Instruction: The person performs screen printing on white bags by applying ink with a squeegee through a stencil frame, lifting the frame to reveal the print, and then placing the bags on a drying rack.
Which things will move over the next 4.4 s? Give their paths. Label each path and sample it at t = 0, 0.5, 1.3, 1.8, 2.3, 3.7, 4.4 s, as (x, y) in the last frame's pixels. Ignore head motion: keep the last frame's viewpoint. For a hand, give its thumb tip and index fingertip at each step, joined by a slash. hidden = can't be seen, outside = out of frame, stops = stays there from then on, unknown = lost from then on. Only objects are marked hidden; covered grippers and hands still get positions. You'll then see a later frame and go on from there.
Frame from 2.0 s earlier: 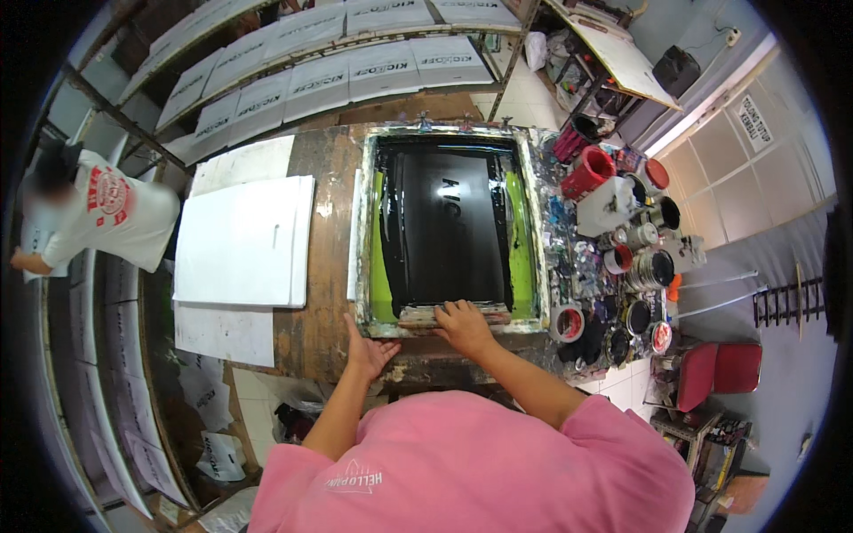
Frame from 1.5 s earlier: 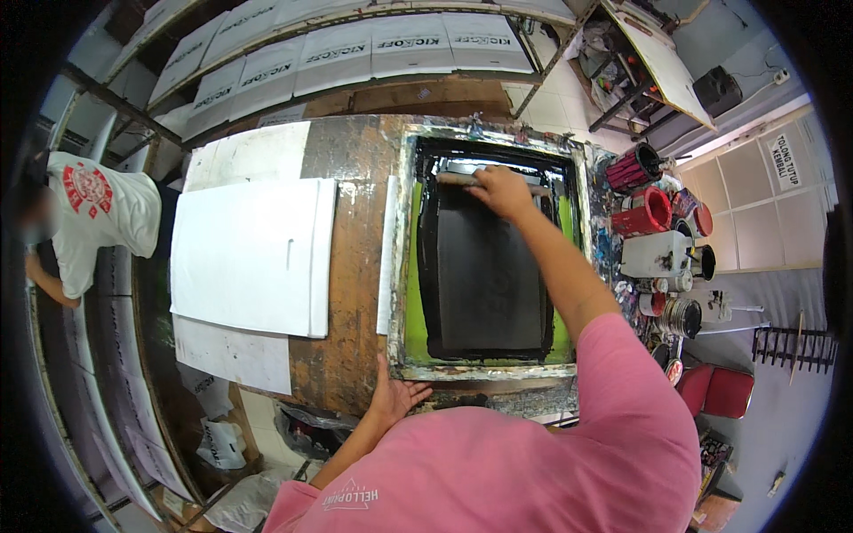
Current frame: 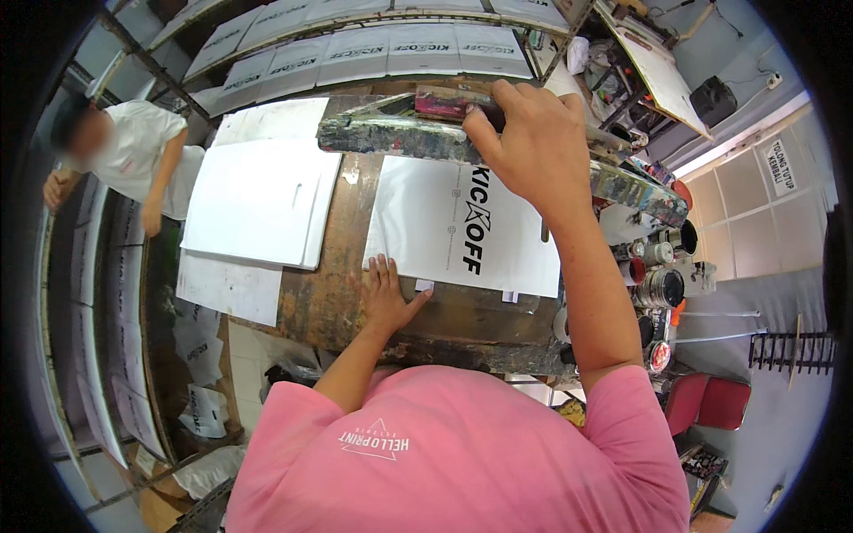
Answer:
paint-stained screen printing frame: (500, 147) (515, 150) (496, 133) (488, 143) (542, 185) (497, 125) (504, 120)
wooden squeegee with red blade: (513, 117) (518, 124) (501, 104) (503, 114) (476, 175) (451, 77) (456, 68)
white plastic bag: (464, 224) (464, 220) (275, 216) (242, 246) hidden hidden hidden
chair with red cushion and black backrest: hidden hidden hidden hidden (590, 474) (539, 451) (518, 450)
left hand: (427, 294)/(388, 258) (376, 226)/(368, 214) (215, 286)/(201, 284) (419, 276)/(410, 249) (449, 198)/(434, 152) (412, 139)/(380, 62) (416, 129)/(381, 53)
right hand: (476, 116)/(501, 108) (470, 109)/(497, 106) (477, 103)/(503, 101) (469, 109)/(498, 106) (445, 163)/(460, 133) (510, 472)/(495, 462) (478, 458)/(465, 442)

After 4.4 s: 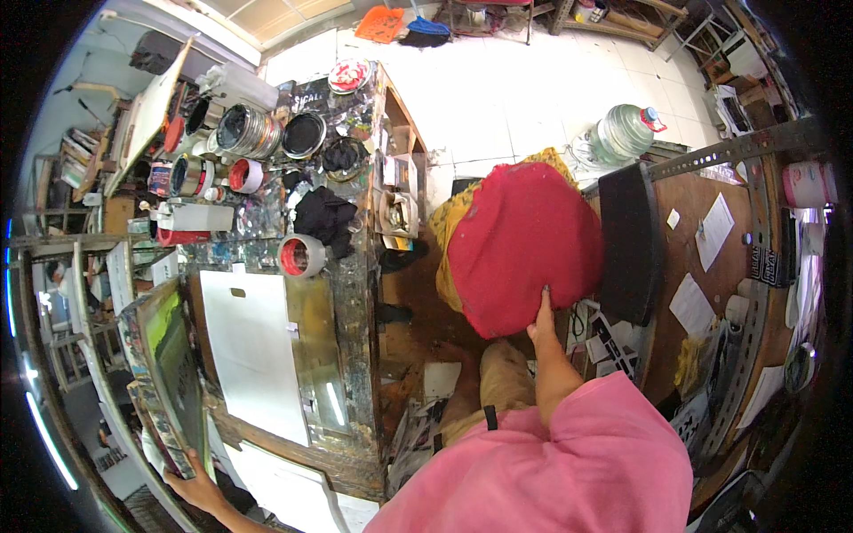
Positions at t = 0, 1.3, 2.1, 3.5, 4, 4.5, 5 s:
paint-stained screen printing frame: (167, 373) (163, 369) (159, 372) (198, 372) (206, 366) (173, 388) (192, 405)
wooden squeegee with red blade: (149, 429) (152, 431) (146, 445) (191, 453) (210, 446) (189, 413) (191, 410)
chair with red cushion and black backrest: (525, 248) (516, 303) (516, 322) (511, 316) (528, 303) hidden hidden
left hand: (187, 449)/(161, 468) (181, 442)/(154, 456) (179, 441)/(152, 455) (215, 475)/(181, 487) (220, 475)/(186, 485) (212, 456)/(186, 469) (232, 436)/(199, 457)
right hand: (549, 285)/(537, 289) (546, 331)/(534, 332) (545, 348)/(535, 348) (511, 310)/(503, 267) (519, 306)/(522, 274) (511, 271)/(506, 247) (519, 259)/(512, 251)

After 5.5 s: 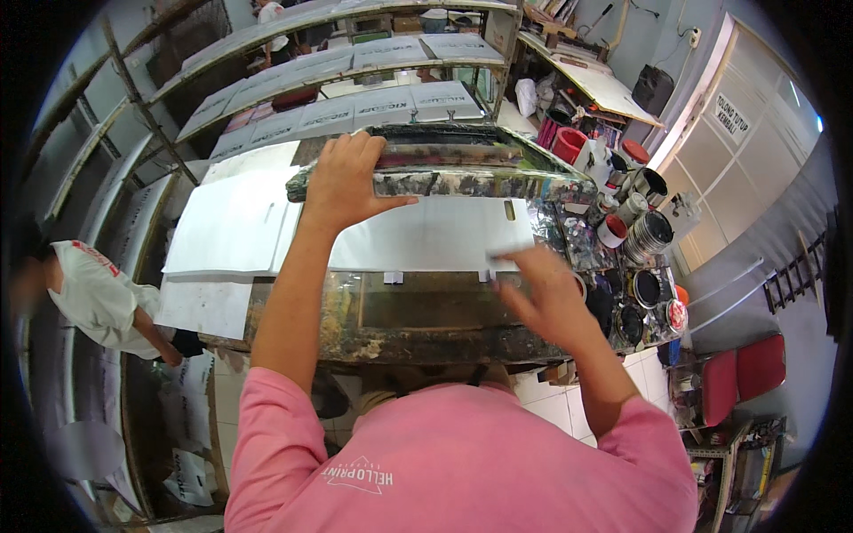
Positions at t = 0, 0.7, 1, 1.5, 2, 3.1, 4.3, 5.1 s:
paint-stained screen printing frame: (443, 163) (438, 145) (433, 137) (430, 143) (423, 142) (398, 129) (431, 142) (415, 168)
wooden squeegee with red blade: (420, 156) (434, 147) (432, 138) (433, 142) (425, 134) (435, 149) (427, 131) (428, 170)
left hand: (407, 201)/(380, 151) (419, 310)/(398, 265) (345, 434)/(341, 440) (345, 444)/(341, 450) (345, 446)/(342, 452) (353, 434)/(353, 442) (350, 425)/(347, 426) (312, 243)/(341, 219)
right hand: (496, 288)/(498, 261) (414, 153)/(443, 145) (415, 146)/(443, 136) (419, 148)/(446, 139) (419, 142)/(446, 132) (448, 158)/(458, 121) (420, 133)/(446, 119) (433, 176)/(452, 154)

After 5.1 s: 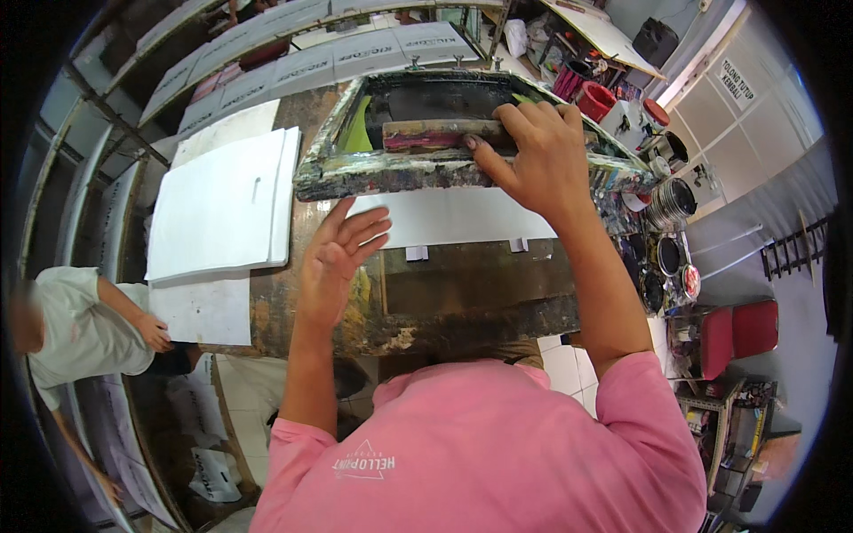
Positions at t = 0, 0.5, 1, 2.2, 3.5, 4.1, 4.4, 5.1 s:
paint-stained screen printing frame: (456, 133) (445, 125) (472, 118) (449, 190) (482, 137) (450, 86) (457, 75) (470, 99)
wooden squeegee with red blade: (473, 136) (472, 88) (475, 86) (439, 103) (482, 151) (462, 51) (471, 34) (471, 70)
white plastic bag: (450, 216) (450, 216) (450, 216) (450, 216) (450, 216) (450, 216) (458, 152) (272, 216)
left hand: (333, 244)/(359, 199) (428, 297)/(393, 230) (430, 290)/(392, 228) (329, 299)/(379, 296) (295, 261)/(354, 217) (422, 252)/(376, 216) (384, 177)/(365, 163) (238, 248)/(216, 235)
right hand: (481, 145)/(502, 118) (486, 99)/(507, 74) (476, 90)/(511, 76) (428, 109)/(433, 98) (460, 163)/(481, 145) (472, 54)/(486, 36) (472, 41)/(488, 31) (470, 80)/(487, 26)

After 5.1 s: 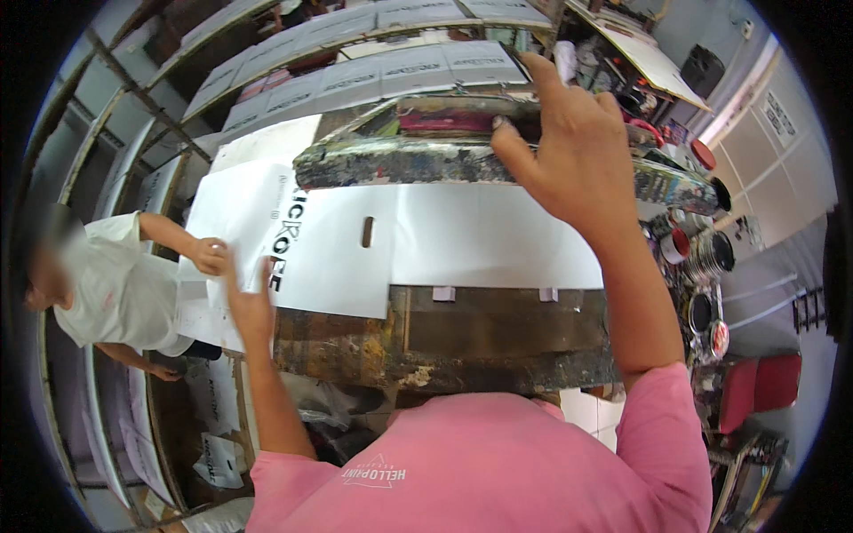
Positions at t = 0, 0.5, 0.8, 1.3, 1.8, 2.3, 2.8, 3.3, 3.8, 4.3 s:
paint-stained screen printing frame: (504, 153) (496, 218) (489, 223) (492, 219) (502, 200) (493, 138) (492, 96) (485, 127) (489, 202) (487, 221)
wooden squeegee with red blade: (507, 120) (492, 308) (488, 226) (480, 172) (513, 260) (518, 97) (509, 57) (512, 78) (512, 267) (486, 130)
white plastic bag: (300, 247) (253, 302) (253, 302) (253, 302) hidden hidden hidden hidden hidden hidden
white plastic bag: (493, 235) (493, 235) (493, 235) (493, 235) (493, 235) (493, 235) (490, 203) (307, 242) (275, 226) (275, 226)
left hand: (265, 271)/(246, 253) (363, 313)/(414, 312) (364, 333)/(410, 327) (357, 334)/(410, 320) (315, 322)/(395, 289) (445, 308)/(406, 268) (382, 228)/(373, 209) (214, 280)/(204, 265) (343, 306)/(399, 288) (366, 324)/(404, 322)
right hand: (506, 132)/(526, 68) (482, 325)/(485, 299) (475, 240)/(479, 218) (465, 179)/(479, 172) (499, 273)/(511, 245) (497, 95)/(533, 86) (487, 43)/(542, 69) (500, 81)/(532, 67) (521, 268)/(508, 239) (467, 137)/(469, 125)

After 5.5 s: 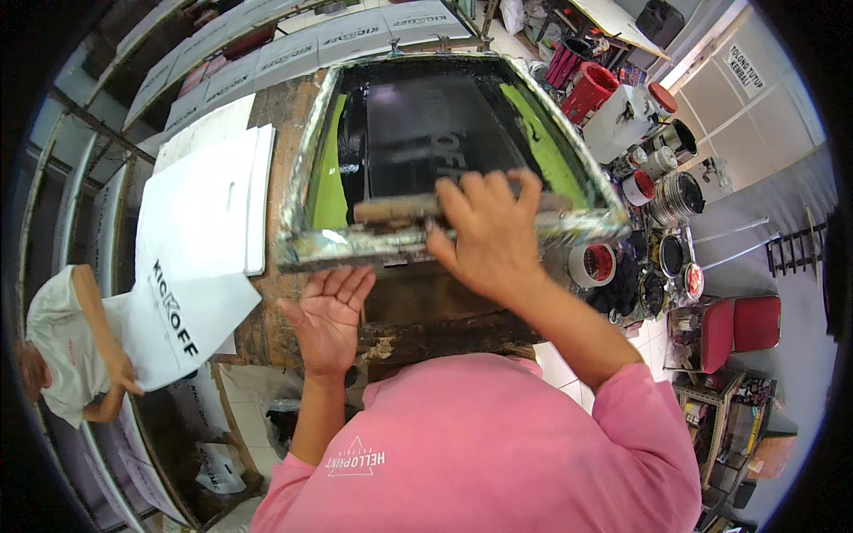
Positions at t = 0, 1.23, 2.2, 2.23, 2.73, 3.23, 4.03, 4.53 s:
paint-stained screen printing frame: (440, 157) (397, 61) (440, 170) (438, 171) (434, 178) (437, 174) (426, 80) (409, 22)
wooden squeegee with red blade: (460, 208) (418, 11) (454, 262) (453, 265) (426, 134) (450, 200) (456, 31) outside
white plastic bag: hidden (339, 206) (251, 238) (251, 238) (251, 238) (251, 238) (251, 238) hidden
white plastic bag: hidden (467, 132) (467, 132) (467, 132) (467, 132) (467, 132) (467, 132) (418, 107)
left hand: (287, 298)/(335, 260) (212, 271)/(197, 262) (321, 286)/(371, 279) (321, 289)/(371, 280) (330, 313)/(367, 298) (332, 302)/(375, 288) (393, 268)/(347, 233) (362, 196)/(336, 173)
right hand: (436, 229)/(446, 195) (418, 1)/(465, 21) (435, 282)/(440, 254) (433, 286)/(438, 259) (406, 148)/(415, 131) (426, 206)/(440, 193) (426, 34)/(463, 26) outside

